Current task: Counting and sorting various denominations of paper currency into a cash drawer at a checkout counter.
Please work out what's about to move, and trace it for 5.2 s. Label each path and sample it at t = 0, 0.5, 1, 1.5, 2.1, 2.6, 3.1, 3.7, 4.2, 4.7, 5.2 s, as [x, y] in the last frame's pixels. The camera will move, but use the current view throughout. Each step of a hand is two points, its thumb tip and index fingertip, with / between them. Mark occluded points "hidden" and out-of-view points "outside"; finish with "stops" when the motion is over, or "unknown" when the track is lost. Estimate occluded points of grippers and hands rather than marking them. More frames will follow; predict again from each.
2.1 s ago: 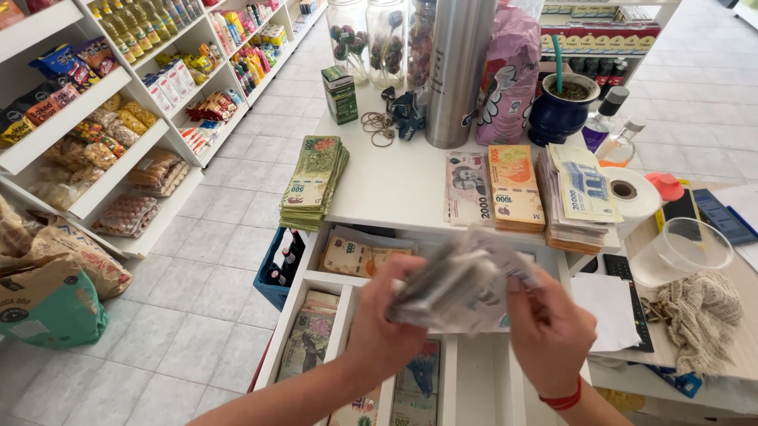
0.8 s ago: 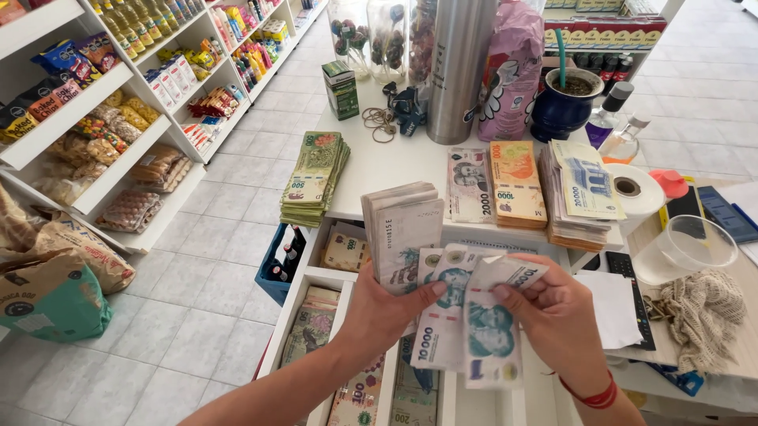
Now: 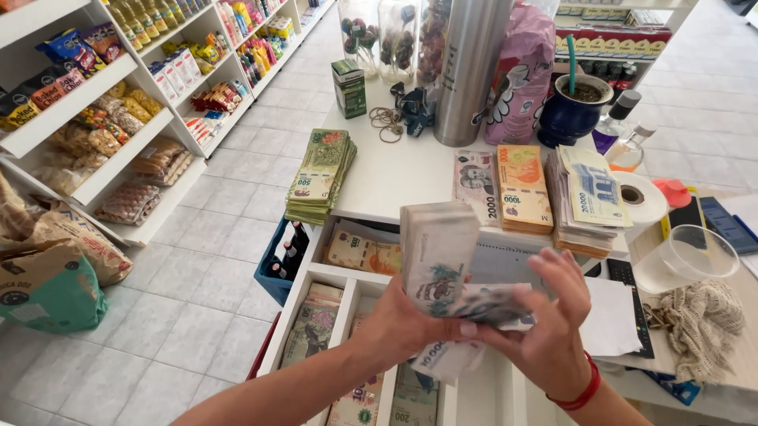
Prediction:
thick wad of 10,000-peso notes: [438, 258] [423, 243] [439, 245] [414, 220] [409, 242] [372, 261] [368, 269] [368, 269] [368, 269] [368, 269] [376, 265]
squared stack of 10,000-peso notes: [503, 302] [503, 302] [503, 302] [503, 302] [492, 292] [502, 297] [517, 278] [525, 267] [522, 277] [507, 280] [500, 298]
left hand: [475, 332]/[469, 286] [452, 280]/[454, 257] [466, 283]/[455, 266] [438, 265]/[433, 252] [411, 261]/[402, 274] [425, 279]/[393, 251] [460, 298]/[463, 285] [450, 305]/[468, 257] [459, 306]/[468, 271] [453, 312]/[436, 282] [377, 310]/[368, 248]
right hand: [470, 326]/[523, 294] [498, 277]/[492, 263] [475, 288]/[487, 261] [536, 282]/[557, 258] [501, 291]/[521, 254] [520, 300]/[526, 273] [538, 300]/[553, 287] [528, 317]/[537, 266] [515, 310]/[520, 289] [516, 309]/[538, 284] [544, 314]/[573, 268]

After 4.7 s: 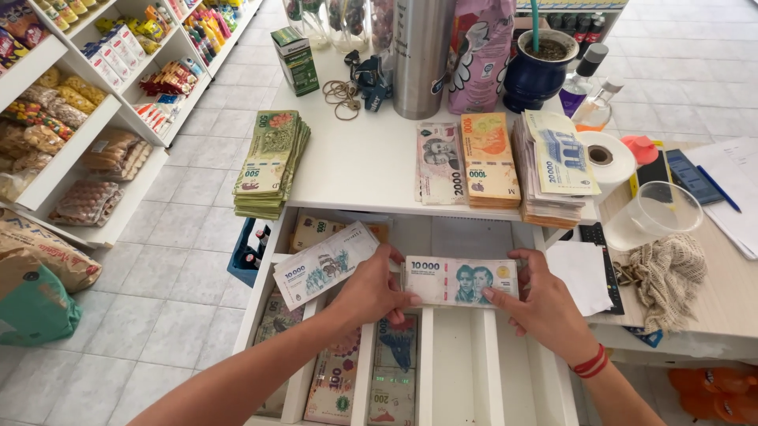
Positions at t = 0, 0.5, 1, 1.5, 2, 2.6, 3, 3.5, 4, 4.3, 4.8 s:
thick wad of 10,000-peso notes: [327, 264] [341, 255] [395, 253] [415, 288] [387, 254] [371, 253] [378, 252] [364, 246] [377, 258] [388, 248] [307, 221]
squared stack of 10,000-peso notes: [461, 282] [418, 338] stops
small bunch of 10,000-peso notes: hidden hidden hidden hidden [469, 269] [425, 274] [451, 269] [454, 282] [460, 277] [449, 329] [505, 329]
left hand: [421, 300]/[403, 269] [346, 302]/[332, 236] [390, 305]/[369, 257] [422, 301]/[437, 302] [404, 259]/[416, 276] [408, 281]/[417, 245] [410, 272]/[417, 249] [397, 260]/[407, 243] [395, 256]/[410, 241] [426, 287]/[423, 267] [368, 236]/[351, 212]
right hand: [487, 289]/[509, 259] [515, 293]/[543, 242] [433, 293]/[450, 220] [443, 264]/[465, 225] [486, 263]/[498, 249] [449, 370]/[422, 327] [474, 248]/[467, 235] [471, 255]/[461, 240] [478, 257]/[466, 239] [451, 282]/[445, 272] [488, 290]/[486, 293]

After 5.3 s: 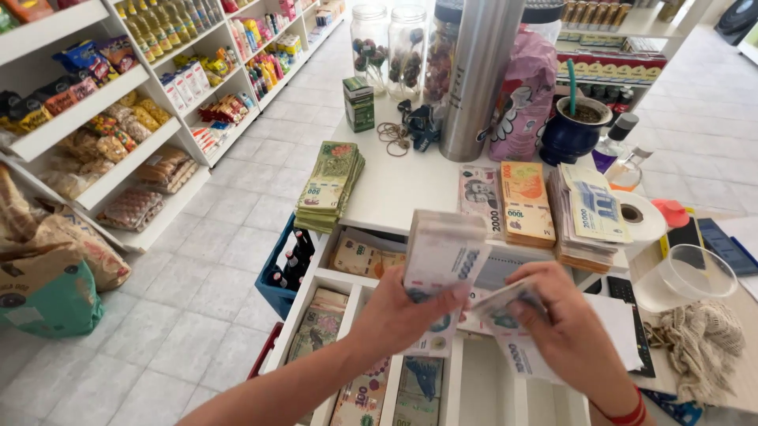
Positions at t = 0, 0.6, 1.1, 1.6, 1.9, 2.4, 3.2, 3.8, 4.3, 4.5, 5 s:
thick wad of 10,000-peso notes: [442, 275] [435, 262] [443, 264] [414, 245] [414, 241] [438, 262] [445, 253] [442, 265] [438, 268] [443, 267] [395, 235]
small bunch of 10,000-peso notes: [518, 325] [544, 314] [509, 341] [554, 314] [595, 371] [499, 319] [511, 301] hidden hidden hidden hidden
fanned bunch of 10,000-peso notes: hidden hidden hidden hidden hidden hidden hidden hidden [483, 307] [479, 313] [546, 316]
left hand: [464, 295]/[469, 285] [455, 315]/[449, 276] [463, 307]/[460, 282] [448, 284]/[438, 255] [443, 283]/[435, 258] [469, 308]/[471, 275] [455, 293]/[450, 265] [457, 291]/[451, 277] [461, 280]/[465, 263] [471, 291]/[464, 268] [435, 257]/[424, 236]
right hand: [518, 306]/[512, 307] [549, 284]/[546, 275] [507, 307]/[497, 302] [565, 284]/[568, 278] [601, 322]/[596, 322] [508, 302]/[514, 265] [540, 311]/[554, 271] [498, 298]/[511, 268] [493, 282]/[487, 273] [488, 286]/[473, 277] [549, 286]/[567, 249]

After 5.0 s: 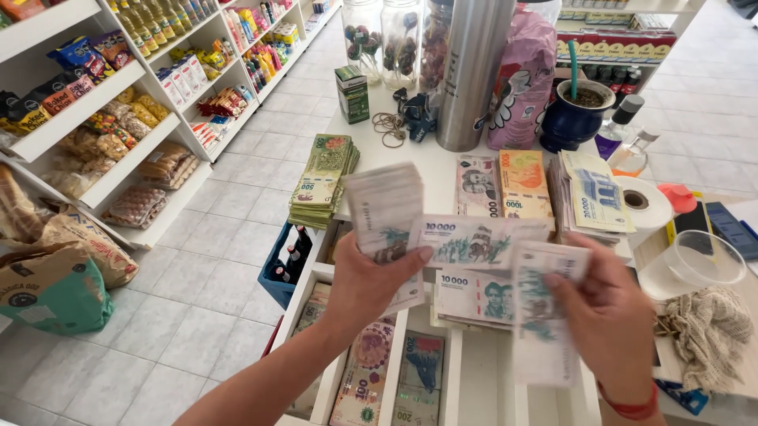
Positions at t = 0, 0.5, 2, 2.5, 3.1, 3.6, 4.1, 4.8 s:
thick wad of 10,000-peso notes: [387, 231] [409, 233] [419, 260] [416, 244] [404, 248] [380, 228] [428, 273] [425, 263]
fanned bunch of 10,000-peso notes: [546, 310] [494, 280] [502, 302] [507, 321] [498, 287] [522, 352] [507, 291] [495, 310]
left hand: [429, 252]/[418, 231] [443, 264]/[435, 245] [437, 262]/[444, 255] [438, 261]/[445, 256] [419, 236]/[433, 244] [428, 253]/[413, 228] [439, 264]/[453, 252] [465, 295]/[447, 269]
right hand: [549, 279]/[567, 240] [503, 288]/[507, 287] [509, 283]/[506, 260] [506, 285]/[500, 262] [509, 351]/[521, 337] [503, 343]/[501, 323] [517, 283]/[507, 268] [503, 303]/[493, 288]

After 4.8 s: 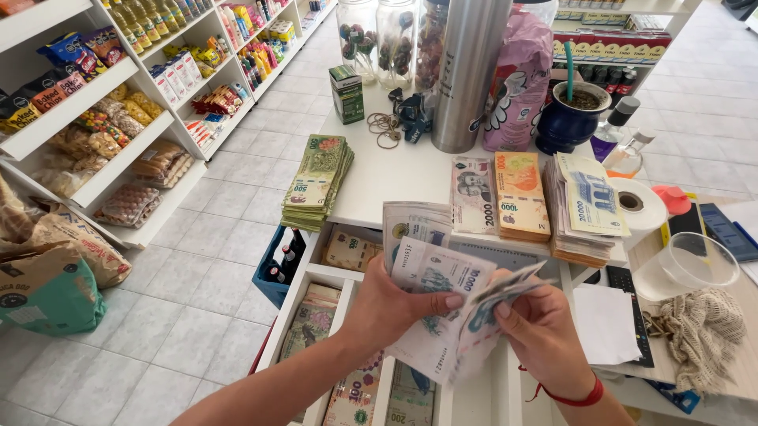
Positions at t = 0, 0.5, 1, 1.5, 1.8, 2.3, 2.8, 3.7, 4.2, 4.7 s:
thick wad of 10,000-peso notes: [420, 266] [424, 256] [440, 267] [362, 213] [429, 258] [417, 240] [399, 239] [426, 243] [450, 268] [432, 264]
fanned bunch of 10,000-peso notes: [491, 314] [521, 321] [517, 313] [529, 319] [512, 324] [523, 319] [456, 322] [440, 320] [489, 289] [496, 300]
left hand: [461, 299]/[443, 272] [444, 289]/[437, 261] [433, 324]/[438, 271] [398, 230]/[387, 208] [440, 295]/[437, 264] [439, 290]/[444, 263] [433, 290]/[440, 278] [428, 266]/[425, 237] [465, 284]/[468, 254] [457, 275]/[455, 263]
right hand: [500, 307]/[489, 291] [528, 286]/[530, 272] [527, 279]/[532, 265] [560, 310]/[540, 283] [516, 332]/[509, 316] [516, 324]/[507, 314] [466, 317]/[442, 295] [446, 304]/[436, 292] [509, 274]/[527, 249] [496, 282]/[493, 267]

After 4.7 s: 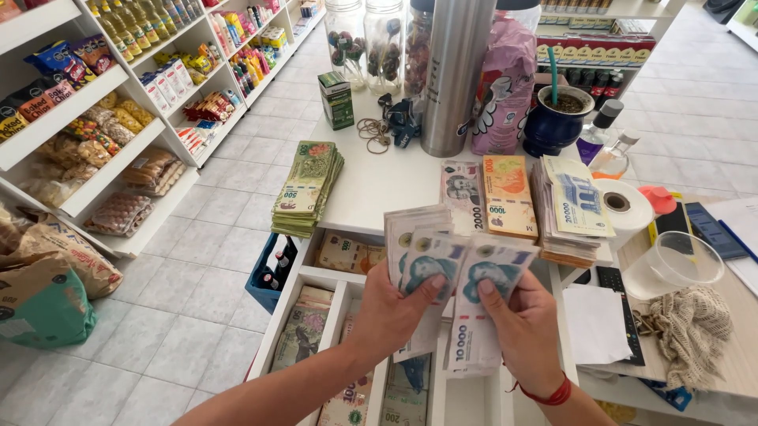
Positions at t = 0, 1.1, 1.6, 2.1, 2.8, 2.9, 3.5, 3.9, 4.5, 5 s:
thick wad of 10,000-peso notes: [420, 266] [403, 262] [399, 249] [368, 229] [419, 264] [420, 264] [377, 231] [418, 259] [413, 252] [384, 239]
fanned bunch of 10,000-peso notes: [486, 302] [504, 292] [498, 323] [501, 327] [485, 338] [491, 328] [491, 353] [502, 304] [510, 305] [502, 330]
left hand: [445, 277]/[444, 265] [413, 249]/[428, 245] [432, 270]/[420, 263] [409, 249]/[399, 230] [448, 294]/[429, 268] [447, 295]/[429, 273] [420, 262]/[407, 245] [447, 285]/[444, 281] [442, 277]/[438, 270] [425, 268]/[411, 247]
right hand: [484, 283]/[482, 269] [517, 272]/[511, 258] [516, 307]/[511, 295] [509, 313]/[517, 275] [477, 306]/[469, 296] [487, 300]/[483, 288] [465, 351]/[468, 325] [512, 291]/[501, 283] [532, 298]/[537, 279] [503, 318]/[511, 289]

